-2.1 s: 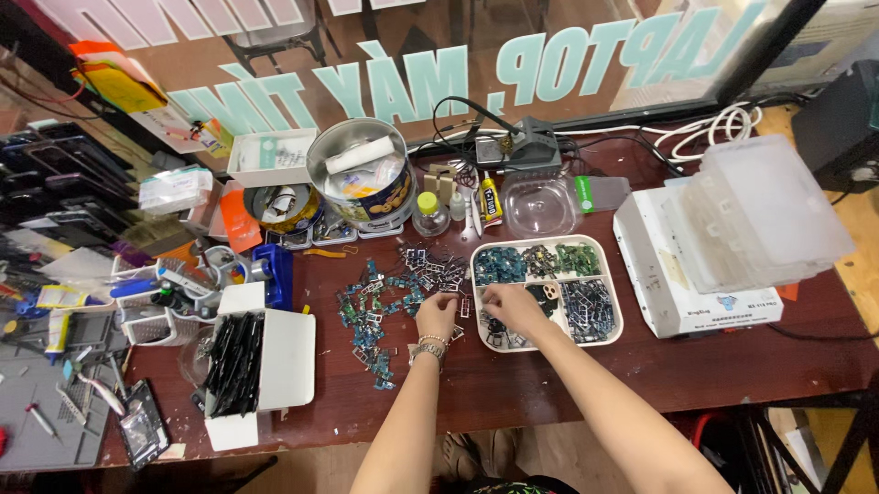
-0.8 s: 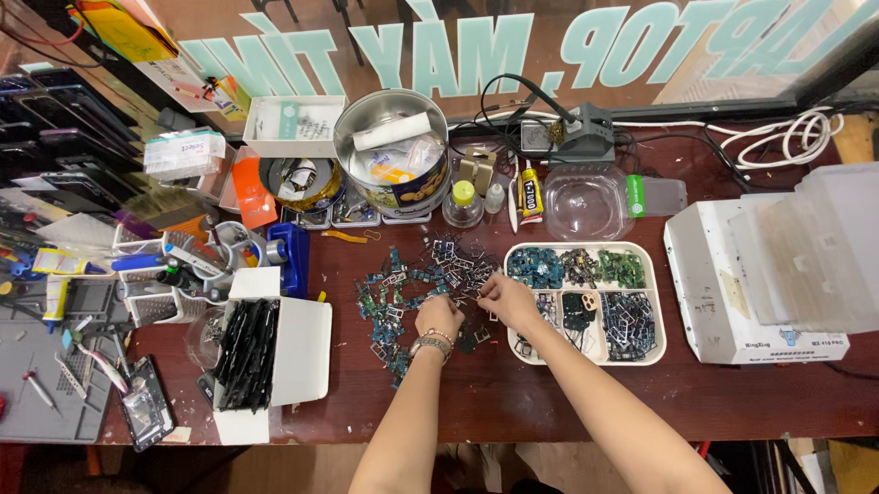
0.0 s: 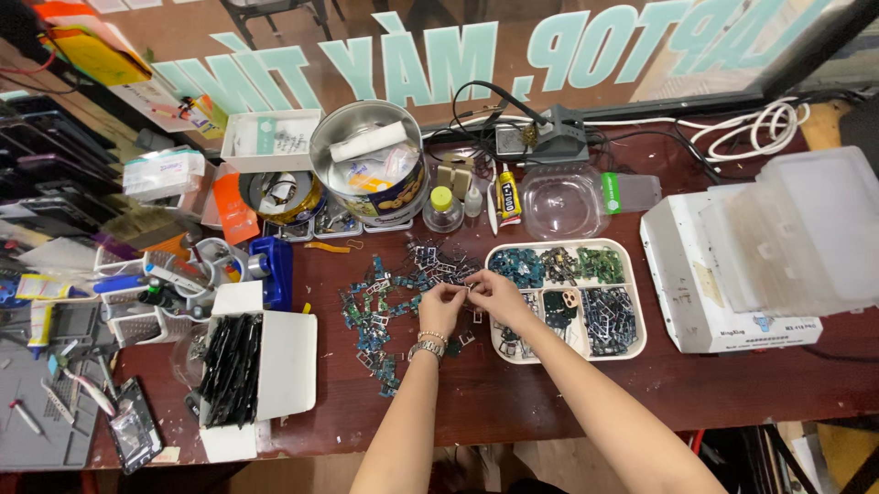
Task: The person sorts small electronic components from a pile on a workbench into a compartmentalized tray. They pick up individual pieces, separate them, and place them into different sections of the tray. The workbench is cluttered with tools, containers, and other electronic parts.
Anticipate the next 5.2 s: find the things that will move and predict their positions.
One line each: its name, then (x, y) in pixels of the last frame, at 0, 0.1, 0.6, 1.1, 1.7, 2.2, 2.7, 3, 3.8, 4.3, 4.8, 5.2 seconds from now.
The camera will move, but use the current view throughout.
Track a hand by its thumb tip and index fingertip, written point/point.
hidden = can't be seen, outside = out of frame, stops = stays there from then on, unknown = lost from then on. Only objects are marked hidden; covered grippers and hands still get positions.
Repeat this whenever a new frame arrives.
small metal SIM tray: (466, 287) (479, 286) (556, 316) (526, 284) hidden hidden hidden hidden hidden hidden hidden hidden
small blue circuit board: hidden hidden hidden hidden hidden hidden hidden hidden (422, 290) (408, 298) (425, 280) (454, 276)
left hand: (464, 290)/(462, 290) (477, 291)/(476, 291) (553, 321)/(552, 315) (518, 286)/(518, 283) (428, 291)/(426, 286) (419, 288)/(415, 282) (400, 286)/(404, 280) (402, 289)/(402, 284) (416, 290)/(408, 288) (406, 293)/(402, 292) (419, 281)/(415, 275) (451, 280)/(445, 274)
right hand: (469, 295)/(466, 283) (485, 293)/(481, 285) (563, 317)/(565, 318) (532, 288)/(538, 288) (443, 294)/(441, 280) (436, 303)/(426, 279) (440, 274)/(438, 264) (435, 285)/(433, 276) (428, 291)/(434, 288) (421, 281)/(423, 266) (431, 280)/(434, 275) (464, 271)/(465, 270)

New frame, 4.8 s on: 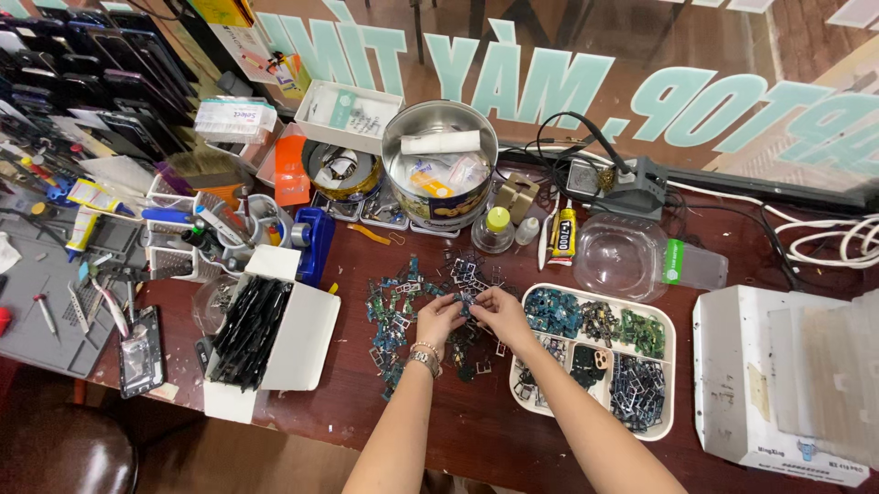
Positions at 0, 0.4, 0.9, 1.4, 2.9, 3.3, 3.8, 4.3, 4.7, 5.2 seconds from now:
small blue circuit board: (466, 305) (497, 310) (557, 310) (601, 343) hidden hidden hidden hidden hidden hidden
small dark circuit board: hidden hidden hidden hidden hidden hidden hidden hidden (524, 345) (592, 355)
left hand: (459, 304)/(455, 296) (492, 313)/(487, 304) (544, 315)/(540, 307) (597, 341)/(594, 336) (421, 335)/(420, 330) (448, 343)/(448, 337) (445, 343)/(442, 337) (476, 385)/(486, 365) (512, 352)/(511, 345) (583, 364)/(587, 355)
right hand: (472, 308)/(477, 304) (510, 310)/(510, 309) (569, 314)/(572, 313) (605, 352)/(601, 347) (486, 357)/(488, 352) (481, 351)/(486, 341) (500, 337)/(499, 320) (507, 345)/(505, 330) (530, 354)/(530, 342) (621, 380)/(630, 372)

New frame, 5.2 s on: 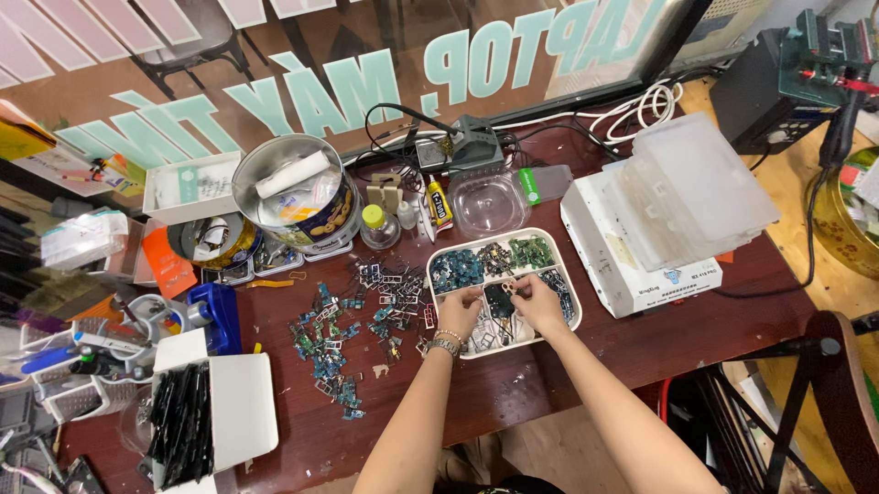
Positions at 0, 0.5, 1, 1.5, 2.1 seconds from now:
small dark circuit board: (483, 291) (499, 281) (513, 269) (494, 251) (445, 263)
left hand: (479, 301)/(481, 293) (489, 296)/(491, 293) (504, 277)/(506, 277) (480, 277)/(484, 256) (437, 277)/(445, 268)
right hand: (513, 298)/(517, 288) (507, 279)/(509, 275) (523, 275)/(517, 262) (504, 255)/(506, 250) (450, 263)/(450, 259)

